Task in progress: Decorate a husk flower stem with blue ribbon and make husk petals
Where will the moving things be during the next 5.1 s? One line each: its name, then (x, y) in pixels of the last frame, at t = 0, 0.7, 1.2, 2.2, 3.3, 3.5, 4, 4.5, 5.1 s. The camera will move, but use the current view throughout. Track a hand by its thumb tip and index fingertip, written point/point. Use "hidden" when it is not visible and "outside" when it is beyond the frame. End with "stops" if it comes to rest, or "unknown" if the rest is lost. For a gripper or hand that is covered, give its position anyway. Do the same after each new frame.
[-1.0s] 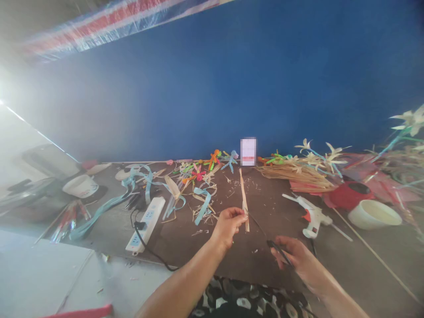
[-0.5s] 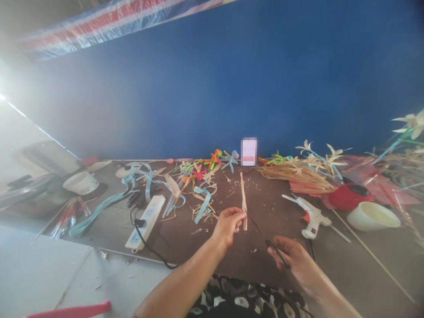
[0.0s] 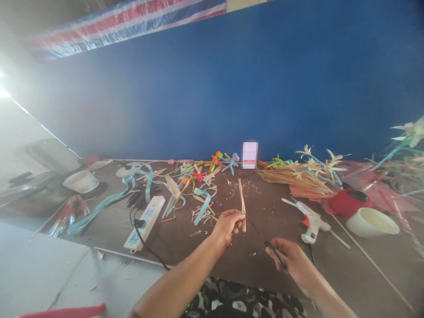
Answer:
black-handled scissors: (268, 244) (269, 241) (272, 239) (265, 235) (259, 237) (259, 236) (261, 234) (256, 236) (265, 229)
long corn husk strip: (242, 206) (236, 205) (237, 199) (264, 205) (260, 228) (261, 227) (279, 231) stops
small husk petal piece: hidden hidden hidden hidden hidden hidden (237, 206) (233, 207) (237, 217)
left hand: (244, 216)/(243, 219) (240, 217)/(240, 217) (238, 218)/(238, 219) (236, 212)/(236, 209) (239, 206)/(238, 209) (239, 206)/(238, 209) (240, 205)/(239, 208) (234, 206)/(235, 210) (241, 217)/(241, 223)
right hand: (265, 250)/(275, 257) (273, 242)/(275, 250) (274, 242)/(277, 251) (264, 237)/(273, 249) (260, 243)/(263, 248) (260, 242)/(263, 245) (261, 238)/(265, 244) (265, 242)/(257, 246) (255, 240)/(259, 230)

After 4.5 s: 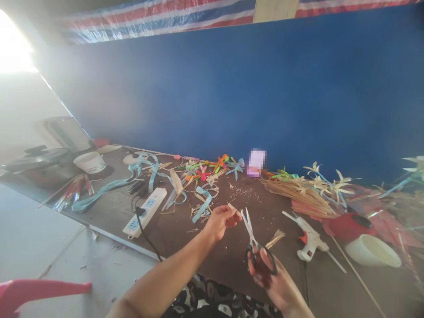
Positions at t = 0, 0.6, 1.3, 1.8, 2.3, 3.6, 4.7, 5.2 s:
black-handled scissors: (254, 243) (265, 237) (257, 242) (264, 240) (258, 267) (261, 275) stops
small husk petal piece: (235, 210) (238, 221) (246, 233) (241, 231) (235, 221) (237, 222) (242, 229) (241, 229)
left hand: (236, 210)/(237, 214) (242, 221)/(241, 228) (246, 229)/(244, 232) (241, 225)/(240, 227) (234, 217)/(235, 219) (235, 218)/(236, 219) (240, 225)/(240, 228) (240, 225)/(240, 227)
right hand: (262, 249)/(254, 253) (254, 246)/(258, 237) (249, 241)/(257, 239) (257, 249)/(258, 244) (268, 280)/(256, 279) (272, 293)/(262, 298) (266, 283)/(255, 287) (268, 285)/(256, 290)

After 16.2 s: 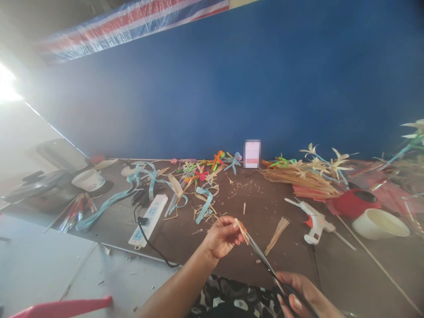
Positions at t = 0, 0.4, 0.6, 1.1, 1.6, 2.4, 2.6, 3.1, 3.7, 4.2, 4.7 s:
black-handled scissors: hidden hidden hidden (274, 275) (274, 265) (273, 234) (266, 238) (257, 252) (272, 233) (270, 239) (273, 257)
small husk petal piece: (242, 231) (244, 232) (247, 236) (247, 237) (251, 239) (254, 232) (254, 229) (250, 232) (253, 232) (253, 231) (243, 221)
left hand: (238, 224)/(241, 228) (239, 227)/(241, 229) (243, 230)/(246, 234) (243, 231)/(245, 234) (246, 232)/(248, 237) (250, 229)/(250, 231) (254, 234)/(255, 237) (254, 231)/(253, 240) (257, 234)/(257, 238) (252, 228)/(251, 232) (240, 219)/(242, 221)

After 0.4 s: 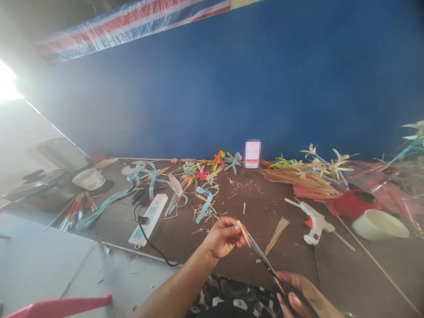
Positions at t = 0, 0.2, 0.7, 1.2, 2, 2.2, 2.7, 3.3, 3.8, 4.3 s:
black-handled scissors: hidden hidden (274, 275) (273, 264) (272, 235) (266, 239) (257, 252) (272, 234) (270, 239) (273, 257)
small husk petal piece: (244, 232) (247, 236) (247, 237) (250, 239) (253, 232) (253, 229) (250, 233) (253, 232) (253, 231) (243, 221)
left hand: (239, 227)/(241, 229) (243, 230)/(246, 234) (243, 231)/(245, 234) (246, 232)/(248, 237) (250, 229)/(250, 231) (254, 234)/(255, 237) (254, 232)/(253, 240) (257, 234)/(257, 238) (252, 228)/(251, 232) (240, 219)/(242, 221)

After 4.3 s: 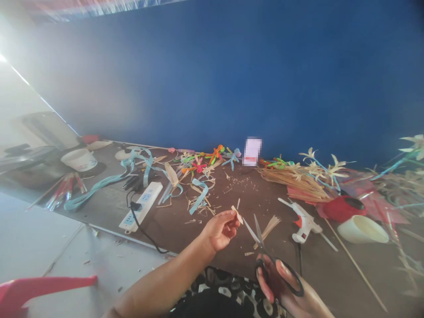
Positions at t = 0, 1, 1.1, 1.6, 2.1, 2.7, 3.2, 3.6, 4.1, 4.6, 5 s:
black-handled scissors: (264, 251) (263, 261) (263, 261) (263, 261) (263, 260) (258, 262) (257, 263) (260, 262) (264, 260) (261, 261) (261, 259)
small husk petal piece: (237, 215) (236, 216) (236, 216) (236, 217) (241, 224) (244, 228) (245, 230) (245, 231) (243, 232) (243, 236) (244, 237)
left hand: (235, 213)/(236, 215) (234, 214)/(235, 215) (234, 213)/(235, 215) (235, 215)/(236, 218) (239, 222)/(239, 226) (241, 225)/(241, 229) (242, 228)/(241, 231) (243, 228)/(242, 232) (244, 227)/(240, 230) (246, 232)/(242, 231) (245, 232)/(242, 231)
right hand: (277, 259)/(263, 274) (277, 274)/(257, 273) (277, 275)/(257, 273) (277, 275)/(260, 279) (275, 272)/(258, 277) (267, 275)/(252, 279) (265, 272)/(249, 281) unknown

